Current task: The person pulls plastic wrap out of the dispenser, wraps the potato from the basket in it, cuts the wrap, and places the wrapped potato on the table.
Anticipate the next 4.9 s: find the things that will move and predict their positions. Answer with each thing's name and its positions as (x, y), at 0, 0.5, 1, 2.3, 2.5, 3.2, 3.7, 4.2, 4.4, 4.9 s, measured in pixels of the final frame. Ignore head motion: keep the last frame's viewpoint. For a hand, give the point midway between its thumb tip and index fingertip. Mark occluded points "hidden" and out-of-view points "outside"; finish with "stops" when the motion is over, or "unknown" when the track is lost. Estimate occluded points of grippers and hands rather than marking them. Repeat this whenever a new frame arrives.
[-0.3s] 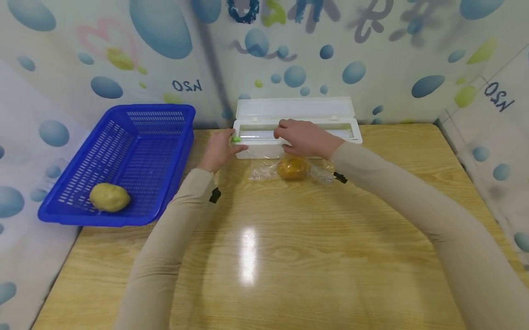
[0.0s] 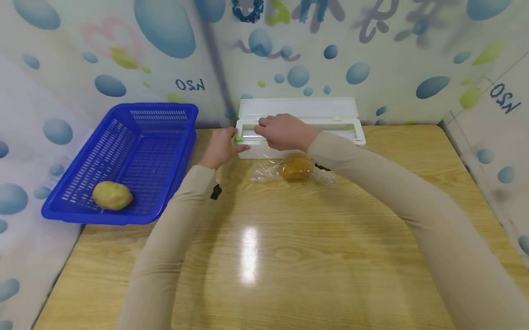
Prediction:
green slide cutter: (239, 139) hidden hidden hidden (259, 139) (290, 139) (308, 139) (331, 140) hidden hidden
right hand: (261, 137) (238, 141) (239, 140) (247, 139) (258, 139) (289, 140) (306, 141) (328, 142) (329, 141) (345, 141)

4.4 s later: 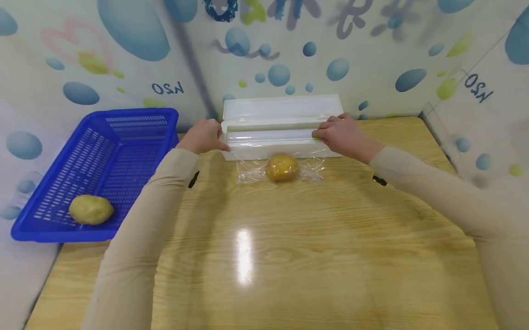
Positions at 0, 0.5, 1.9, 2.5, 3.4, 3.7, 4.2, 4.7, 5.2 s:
left hand: (220, 146) (219, 146) (222, 141) (235, 160) (244, 173) (246, 174) (239, 174) (268, 166) (270, 168)
right hand: (313, 139) (328, 138) (323, 145) (319, 168) (307, 180) (308, 177) (319, 178) (284, 167) (284, 165)

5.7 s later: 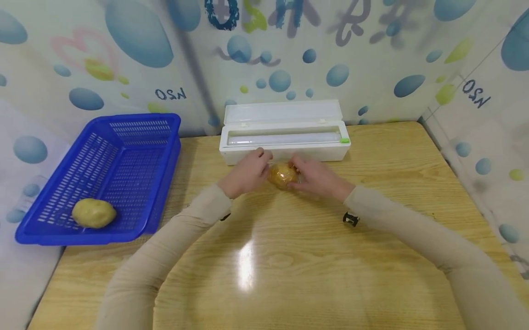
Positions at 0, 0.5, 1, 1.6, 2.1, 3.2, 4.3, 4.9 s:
potato in clear plastic wrap: (283, 175) (287, 183) stops
left hand: (266, 164) (277, 176) (279, 175) (280, 176) (281, 176) (281, 176) (280, 175) (281, 172)
right hand: (284, 177) (289, 193) (288, 209) (289, 208) (284, 207) (278, 203) (281, 194) (287, 185)

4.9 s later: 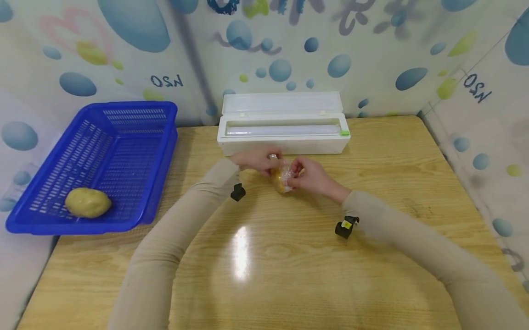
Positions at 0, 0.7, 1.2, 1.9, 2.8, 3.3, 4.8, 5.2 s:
potato in clear plastic wrap: (283, 178) (283, 176) (283, 177) (285, 178) (283, 178) (284, 178) (289, 192) (285, 192)
left hand: (280, 165) (278, 169) (278, 169) (279, 172) (277, 169) (276, 169) (286, 181) (288, 182)
right hand: (287, 178) (287, 179) (289, 181) (288, 175) (283, 171) (286, 173) (296, 199) (275, 213)

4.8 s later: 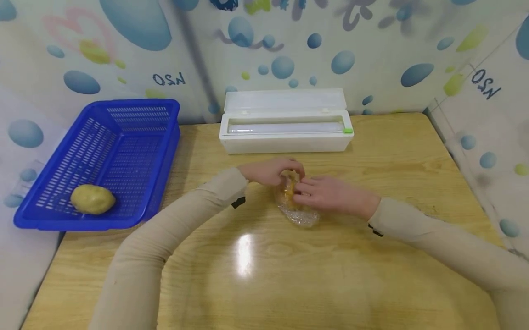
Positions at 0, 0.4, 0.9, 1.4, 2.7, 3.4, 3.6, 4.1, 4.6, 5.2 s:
potato in clear plastic wrap: (291, 190) (287, 190) (288, 175) stops
left hand: (288, 179) (290, 180) (286, 163) (287, 163) (285, 164) (284, 162) (285, 160) (288, 167) (286, 165) (280, 159)
right hand: (298, 197) (277, 211) (286, 189) (287, 184) (286, 176) (288, 171) (289, 171) (291, 171) (290, 167) (288, 163)

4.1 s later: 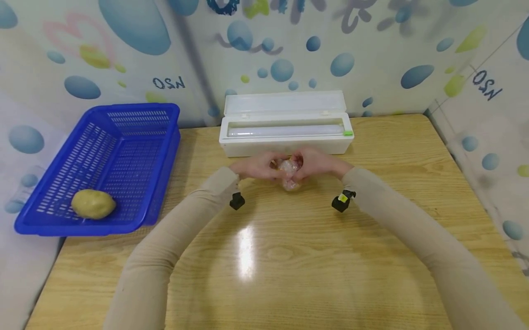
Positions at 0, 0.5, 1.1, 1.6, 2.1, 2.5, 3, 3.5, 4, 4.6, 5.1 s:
left hand: (288, 170) (286, 168) (280, 162) (284, 163) (281, 170) (280, 171) (281, 171) (279, 172) (282, 174) (284, 168) (284, 183)

